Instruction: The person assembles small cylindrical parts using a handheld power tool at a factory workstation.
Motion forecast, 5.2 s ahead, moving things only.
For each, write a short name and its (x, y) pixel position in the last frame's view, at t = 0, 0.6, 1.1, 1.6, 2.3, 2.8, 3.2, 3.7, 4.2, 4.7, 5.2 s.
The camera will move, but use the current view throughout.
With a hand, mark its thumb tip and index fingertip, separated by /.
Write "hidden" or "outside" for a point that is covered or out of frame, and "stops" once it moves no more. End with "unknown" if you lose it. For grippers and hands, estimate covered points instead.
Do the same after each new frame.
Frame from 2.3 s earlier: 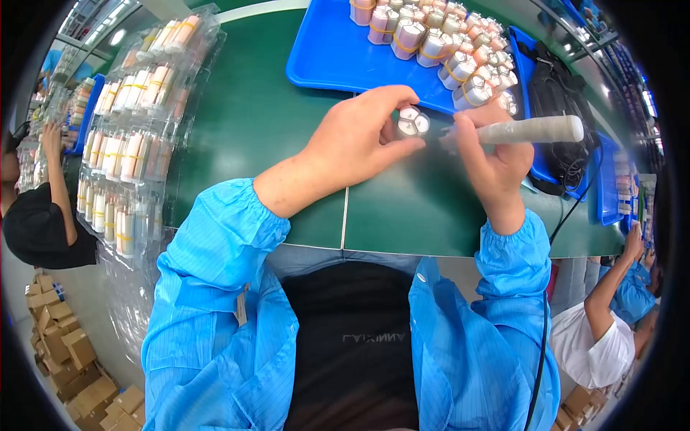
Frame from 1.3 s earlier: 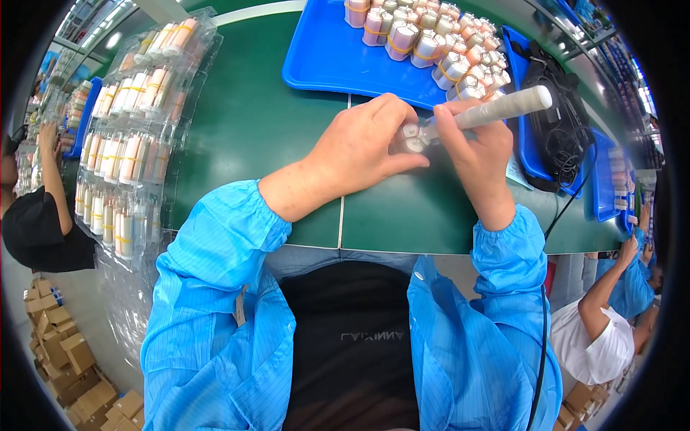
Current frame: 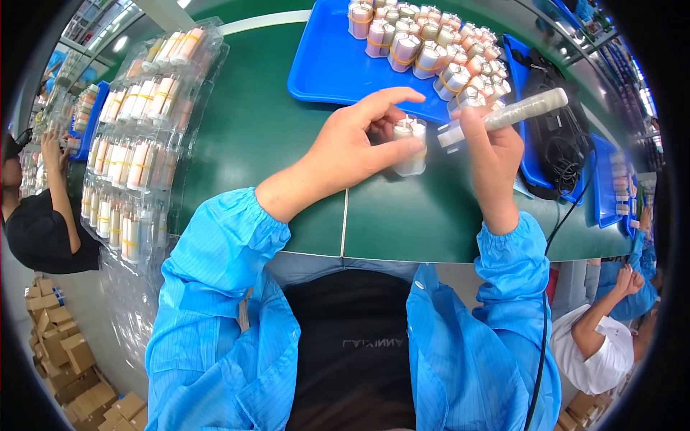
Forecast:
tape-wrapped hand tool with metal head: (505, 116) (503, 130) (502, 133) (496, 137) (488, 143) (506, 123) (506, 119) (490, 130) (481, 126) (481, 150) (471, 139)
rubber-banded bundle of small cylinders: (409, 147) (407, 148) (404, 145) (408, 145) (401, 140) (397, 123) (406, 129) (272, 132) (103, 57) (148, 55) hidden
left hand: (416, 144)/(418, 108) (410, 140)/(412, 113) (410, 138)/(418, 113) (417, 152)/(411, 100) (409, 123)/(404, 105) (384, 89)/(407, 102) (388, 96)/(414, 88) (276, 134)/(256, 90) (105, 60)/(98, 44) (148, 57)/(142, 61) outside
right hand: (464, 111)/(460, 112) (450, 123)/(453, 127) (446, 127)/(451, 132) (440, 131)/(447, 134) (433, 138)/(443, 140) (456, 120)/(455, 122) (455, 115)/(455, 115) (450, 124)/(452, 129) (445, 123)/(448, 126) (439, 139)/(444, 139) (426, 135)/(436, 136)

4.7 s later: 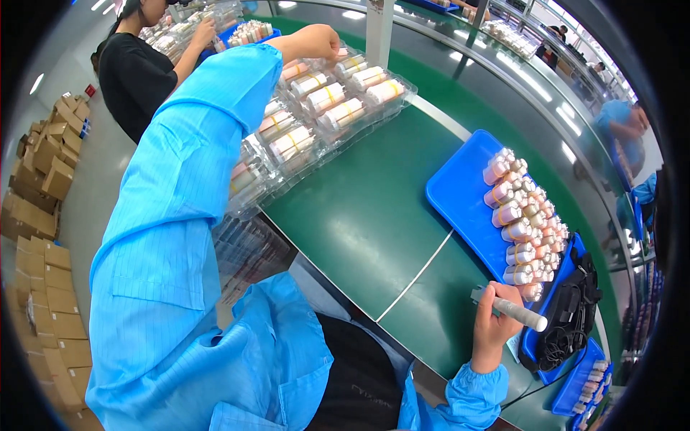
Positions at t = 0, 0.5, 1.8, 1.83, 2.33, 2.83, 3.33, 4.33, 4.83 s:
tape-wrapped hand tool with metal head: (509, 308) (508, 298) (530, 312) (529, 313) (528, 297) (530, 294) (540, 301) (531, 301) (531, 296)
rubber-banded bundle of small cylinders: (497, 168) (497, 168) (470, 283) (471, 283) (472, 283) (471, 282) (472, 272) (475, 279) (474, 280)
left hand: (338, 56)/(330, 53) (492, 114)/(497, 113) (464, 299)/(484, 275) (465, 299)/(485, 274) (468, 301)/(484, 277) (466, 301)/(483, 276) (468, 296)/(481, 265) (471, 298)/(486, 267) (469, 297)/(482, 271)
right hand: (489, 285)/(491, 287) (484, 278)/(489, 283) (502, 285)/(504, 288) (500, 284)/(503, 288) (499, 277)/(503, 282) (501, 276)/(504, 280) (512, 276)/(513, 277) (504, 278)/(508, 282) (503, 276)/(506, 280)

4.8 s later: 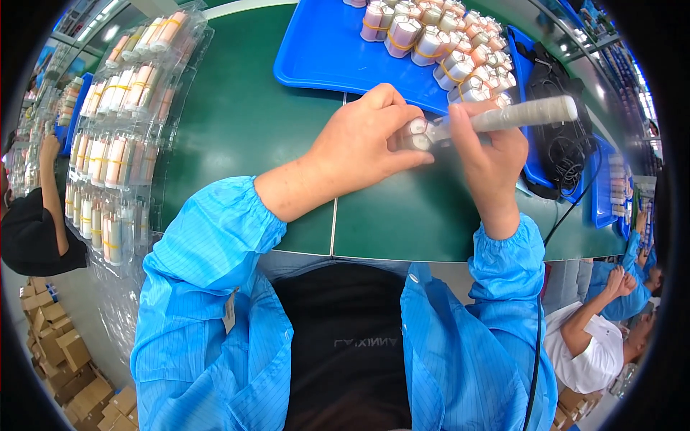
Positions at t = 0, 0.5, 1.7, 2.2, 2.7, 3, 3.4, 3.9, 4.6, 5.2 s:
tape-wrapped hand tool with metal head: (505, 117) (501, 116) (505, 112) (501, 121) (494, 111) (499, 112) (493, 114) (510, 124) (493, 127) (455, 202)
rubber-banded bundle of small cylinders: (415, 135) (413, 131) (410, 129) (410, 128) (416, 132) (413, 132) (415, 131) (416, 123) (409, 120) (406, 116)
left hand: (423, 158)/(418, 119) (425, 158)/(413, 119) (423, 154)/(407, 113) (426, 156)/(407, 113) (424, 154)/(416, 117) (421, 153)/(416, 120) (422, 152)/(417, 121) (422, 147)/(418, 104) (424, 149)/(402, 107) (414, 131)/(399, 101)
right hand: (449, 111)/(456, 113) (445, 106)/(450, 108) (448, 108)/(454, 105) (443, 115)/(455, 111) (441, 111)/(448, 112) (444, 109)/(449, 110) (439, 113)/(446, 113) (461, 106)/(464, 97) (457, 122)/(457, 108) (442, 146)/(424, 112)

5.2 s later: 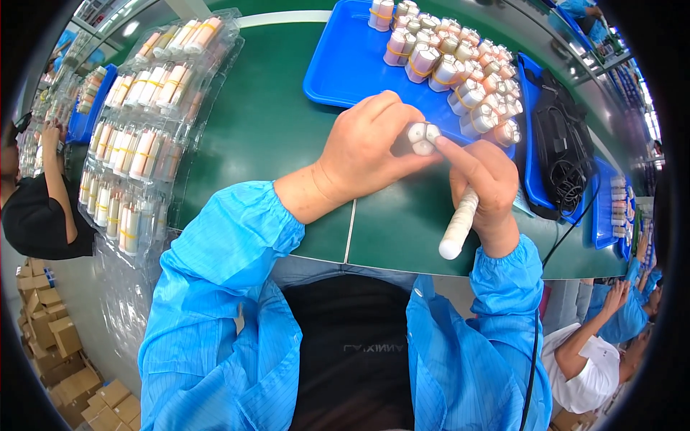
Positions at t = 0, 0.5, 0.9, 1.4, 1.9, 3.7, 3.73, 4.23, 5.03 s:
tape-wrapped hand tool with metal head: (463, 218) (524, 207) (515, 161) (505, 167) (501, 164) (511, 156) (510, 155) (460, 154) (455, 147)
rubber-banded bundle of small cylinders: (423, 138) (432, 146) (416, 144) (424, 151) (428, 140) (422, 128) (422, 128) (380, 112) (118, 37)
left hand: (429, 152)/(417, 124) (436, 169)/(437, 126) (430, 172)/(414, 134) (433, 178)/(428, 138) (438, 149)/(439, 124) (409, 105)/(442, 116) (409, 103)/(444, 116) (360, 94)/(410, 100) (126, 30)/(118, 28)
right hand: (453, 166)/(439, 136) (482, 167)/(486, 137) (469, 134)/(463, 135) (464, 132)/(462, 119) (458, 130)/(462, 124) (479, 129)/(464, 134) (477, 129)/(463, 134) (428, 146)/(439, 146) (427, 147)/(441, 148)

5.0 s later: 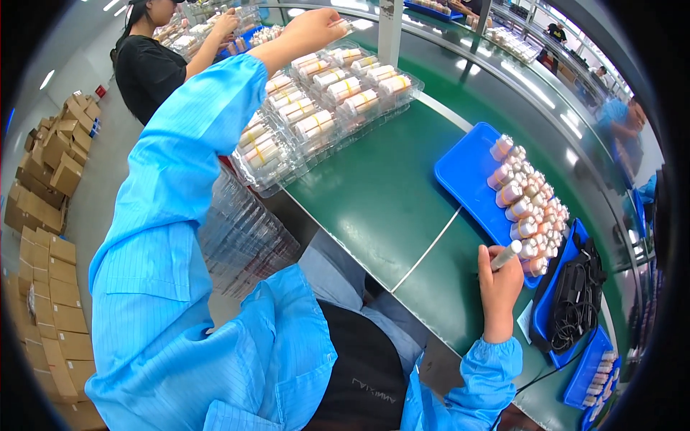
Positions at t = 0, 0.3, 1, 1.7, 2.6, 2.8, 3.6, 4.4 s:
tape-wrapped hand tool with metal head: (500, 260) (498, 266) (498, 266) (520, 252) (502, 255) (503, 255) (508, 261) (498, 269)
rubber-banded bundle of small cylinders: (339, 28) (339, 28) (337, 50) stops
clear plastic blister tray: hidden hidden hidden (169, 212) (253, 58) (325, 82) (299, 101) (309, 101)
left hand: (346, 30)/(338, 20) (341, 31)/(333, 23) (309, 29)/(306, 30) (205, 211)/(197, 201) (337, 40)/(325, 29) (412, 78)/(394, 56) (235, 163)/(235, 142) (255, 169)/(254, 153)
right hand: (482, 250)/(491, 257) (479, 255)/(489, 260) (481, 254)/(489, 259) (501, 240)/(500, 247) (486, 245)/(491, 253) (484, 246)/(490, 254) (494, 248)/(494, 255) (480, 255)/(488, 260)

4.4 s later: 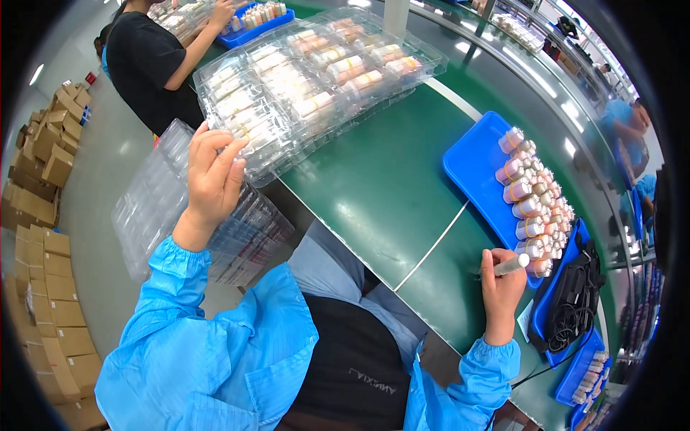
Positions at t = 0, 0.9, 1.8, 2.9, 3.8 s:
tape-wrapped hand tool with metal head: (502, 268) (500, 268) (484, 262) (547, 265) (539, 271)
rubber-banded bundle of small cylinders: (511, 140) (511, 140) (507, 138) (477, 248) (476, 258)
left hand: (247, 159)/(246, 141) (247, 153)/(246, 140) (505, 126)/(519, 109) (471, 260)/(493, 243) (471, 267)/(492, 251)
right hand: (485, 253)/(493, 258) (482, 254)/(491, 258) (457, 258)/(475, 253) (539, 254)/(533, 238) (509, 254)/(517, 254)

